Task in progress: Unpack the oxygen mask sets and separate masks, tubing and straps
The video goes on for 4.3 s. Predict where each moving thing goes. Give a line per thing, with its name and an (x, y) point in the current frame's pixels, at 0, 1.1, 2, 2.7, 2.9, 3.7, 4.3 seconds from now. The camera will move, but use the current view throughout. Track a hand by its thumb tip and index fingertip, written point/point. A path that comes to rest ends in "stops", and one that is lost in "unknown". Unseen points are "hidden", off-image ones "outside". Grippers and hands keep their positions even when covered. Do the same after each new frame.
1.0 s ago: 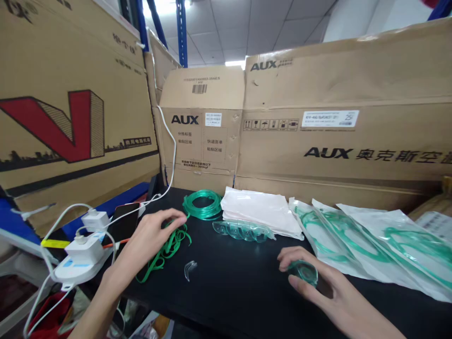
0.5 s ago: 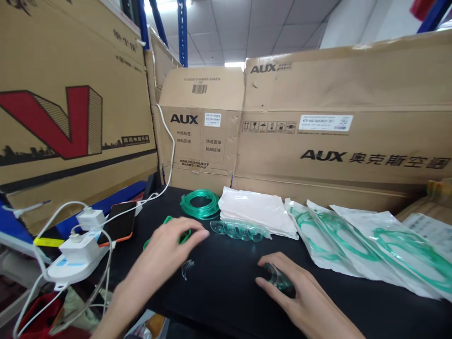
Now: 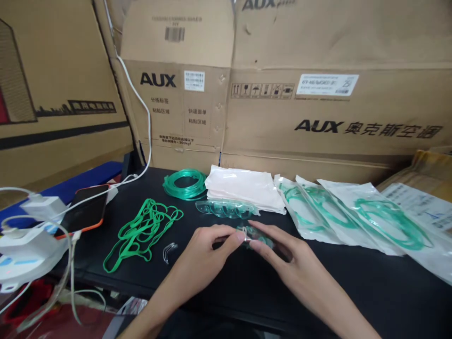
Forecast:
clear green oxygen mask: (257, 238) (255, 245) (252, 257) (253, 251) (255, 250) (252, 249) (267, 204)
metal nose clip: (246, 236) (248, 234) (249, 242) (238, 245) (240, 245) (170, 254) hidden
left hand: (242, 233)/(251, 240) (248, 242)/(250, 245) (250, 248)/(254, 235) (241, 256)/(245, 238) (243, 255)/(250, 238) (175, 262)/(182, 246) (223, 228)/(230, 209)
right hand: (249, 242)/(244, 222) (251, 235)/(245, 226) (248, 239)/(238, 237) (250, 260)/(247, 240) (251, 249)/(247, 238) (252, 248)/(248, 240) (268, 206)/(263, 196)

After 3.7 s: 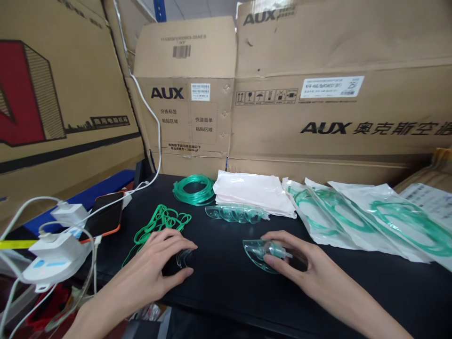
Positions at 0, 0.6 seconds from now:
clear green oxygen mask: (264, 253) (277, 208)
left hand: (188, 266)/(194, 250) (234, 233)/(241, 213)
right hand: (264, 253)/(260, 244) (278, 210)/(273, 200)

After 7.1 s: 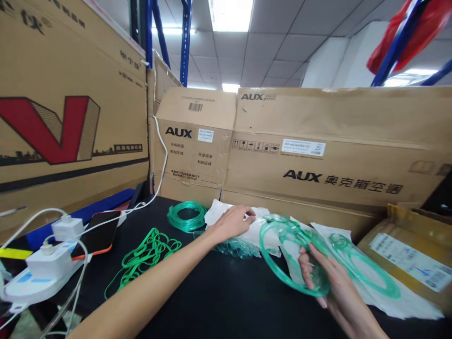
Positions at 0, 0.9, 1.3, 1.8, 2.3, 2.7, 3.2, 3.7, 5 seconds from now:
clear green oxygen mask: (297, 235) (232, 281) (234, 286) (221, 283) (228, 279) (228, 292) (235, 296) (232, 301) (218, 266)
coiled green tubing: (293, 257) (249, 326) (248, 325) (236, 322) (240, 316) (242, 322) (246, 323) (243, 315) (252, 314)
green elastic strap: (300, 235) (247, 275) (244, 260) (218, 254) (215, 256) (216, 281) (207, 310) (200, 306) (219, 323)
left hand: (256, 218)/(256, 216) (246, 291)/(244, 258) (238, 257)/(249, 260) (223, 231)/(230, 232) (209, 230)/(210, 226) (233, 225)/(227, 245) (257, 290)/(249, 320) (243, 292)/(244, 320) (224, 264)/(222, 265)
right hand: (305, 242)/(303, 251) (264, 274)/(258, 272) (259, 260)/(255, 249) (245, 296)/(239, 303) (252, 293)/(245, 290) (259, 300)/(248, 293) (260, 297)/(249, 288) (252, 301)/(245, 307) (257, 292)/(250, 283)

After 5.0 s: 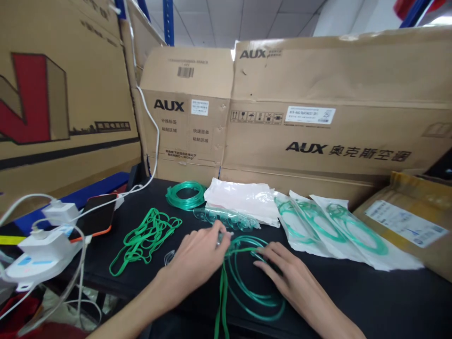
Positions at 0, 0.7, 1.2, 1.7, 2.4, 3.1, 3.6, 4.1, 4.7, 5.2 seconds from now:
clear green oxygen mask: (220, 239) (205, 237) (205, 237) (205, 237) (205, 237) (222, 244) (255, 241) (251, 250) (254, 253) (259, 254)
coiled green tubing: (254, 278) (255, 273) (269, 303) (245, 241) (189, 186) (186, 192) stops
green elastic strap: (223, 287) (183, 275) (183, 275) (183, 275) (183, 275) (194, 275) (251, 256) (243, 262) (249, 267) (249, 268)
left hand: (226, 237)/(225, 238) (274, 316)/(268, 299) (241, 332)/(243, 318) (203, 242)/(210, 243) (176, 193)/(175, 187) (218, 233)/(227, 235) (257, 247)/(255, 222) (252, 269)/(244, 255) (244, 255)/(248, 275) (245, 255)/(239, 281)
right hand: (259, 259)/(252, 252) (280, 277)/(274, 274) unknown

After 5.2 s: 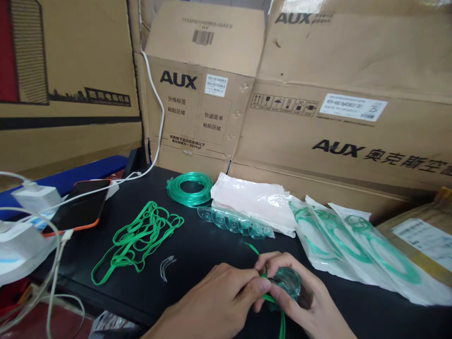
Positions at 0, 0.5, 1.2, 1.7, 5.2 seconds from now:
clear green oxygen mask: (286, 282) (293, 285) (288, 293) (292, 295) (262, 265)
green elastic strap: (270, 299) (269, 289) (260, 318) (268, 306) (143, 243)
left hand: (263, 277)/(254, 311) (257, 261)/(241, 293) (269, 286)/(256, 319) (262, 283)/(250, 322) (261, 266)/(257, 270)
right hand: (268, 277)/(269, 278) (276, 272)/(274, 284) (270, 285)/(267, 286) (273, 285)/(269, 298) (279, 253)/(252, 247)

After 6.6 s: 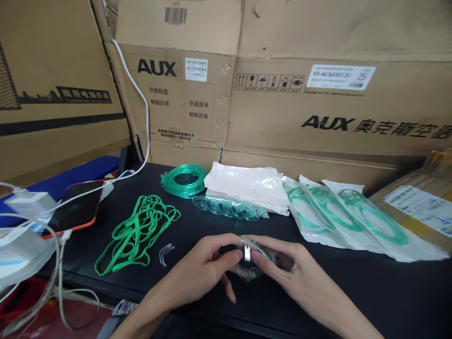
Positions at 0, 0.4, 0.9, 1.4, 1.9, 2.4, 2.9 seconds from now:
clear green oxygen mask: (251, 260) (258, 250) (253, 249) (252, 261) (254, 256) (253, 257) (251, 252)
metal nose clip: (247, 253) (250, 240) (245, 239) (248, 247) (242, 251) (238, 253) hidden
left hand: (249, 254)/(262, 253) (252, 249)/(251, 248) (246, 244)/(248, 251) (253, 258)/(255, 237) (247, 266)/(251, 243) (245, 265)/(245, 243) (216, 271)/(212, 261)
right hand: (247, 250)/(236, 234) (251, 239)/(241, 223) (248, 243)/(237, 230) (249, 243)/(236, 247) (248, 254)/(248, 243) (247, 261)/(245, 249) (254, 260)/(247, 242)

